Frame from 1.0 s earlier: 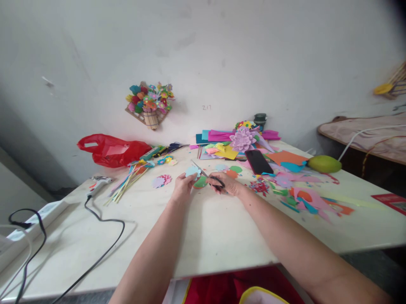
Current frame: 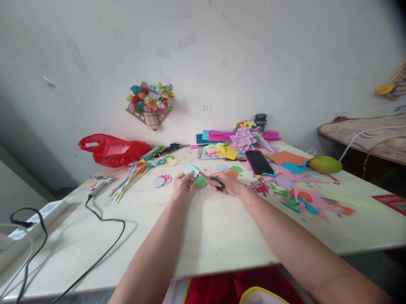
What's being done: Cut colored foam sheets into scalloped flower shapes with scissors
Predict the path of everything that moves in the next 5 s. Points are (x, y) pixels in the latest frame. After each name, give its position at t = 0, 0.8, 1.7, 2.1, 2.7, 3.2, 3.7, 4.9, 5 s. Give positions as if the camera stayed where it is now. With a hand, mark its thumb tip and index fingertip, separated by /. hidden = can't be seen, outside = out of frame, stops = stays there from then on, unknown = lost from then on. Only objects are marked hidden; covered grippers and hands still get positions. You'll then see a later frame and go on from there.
light blue foam flower: (190, 171) (191, 172) (196, 173) (197, 174) (198, 175) (194, 175) (196, 176) stops

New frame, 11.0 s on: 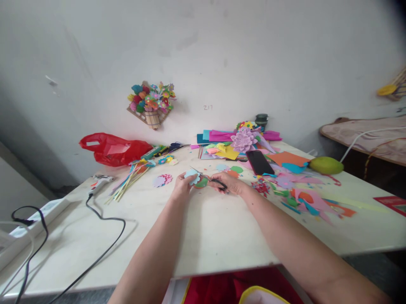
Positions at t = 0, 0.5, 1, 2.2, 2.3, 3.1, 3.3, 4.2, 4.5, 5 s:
light blue foam flower: (193, 176) (190, 174) (192, 173) (194, 175) (194, 175) (193, 175) (193, 175) (196, 178) (199, 180) (200, 180)
left hand: (198, 175)/(196, 174) (197, 174)/(195, 173) (199, 176)/(196, 178) (200, 180)/(194, 182) (201, 180)/(194, 182) (201, 180)/(195, 181) (201, 179)/(195, 180) (201, 176)/(200, 179) stops

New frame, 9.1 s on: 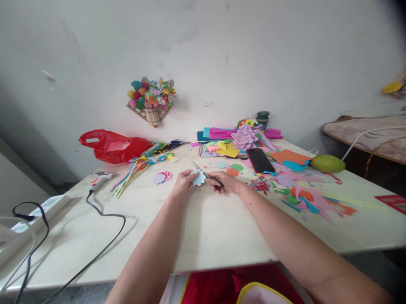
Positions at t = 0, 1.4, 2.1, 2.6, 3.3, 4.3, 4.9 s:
black-handled scissors: (209, 177) (210, 176) (213, 171) (214, 168) (212, 173) stops
left hand: (201, 173)/(199, 176) (200, 173)/(197, 175) (207, 179)/(204, 174) (209, 180)/(204, 180) (200, 173)/(197, 175) stops
right hand: (205, 180)/(210, 186) (207, 181)/(212, 184) (208, 180)/(209, 172) (211, 177)/(210, 168) (209, 180)/(210, 178) (205, 178)/(210, 183) (204, 178)/(209, 182)

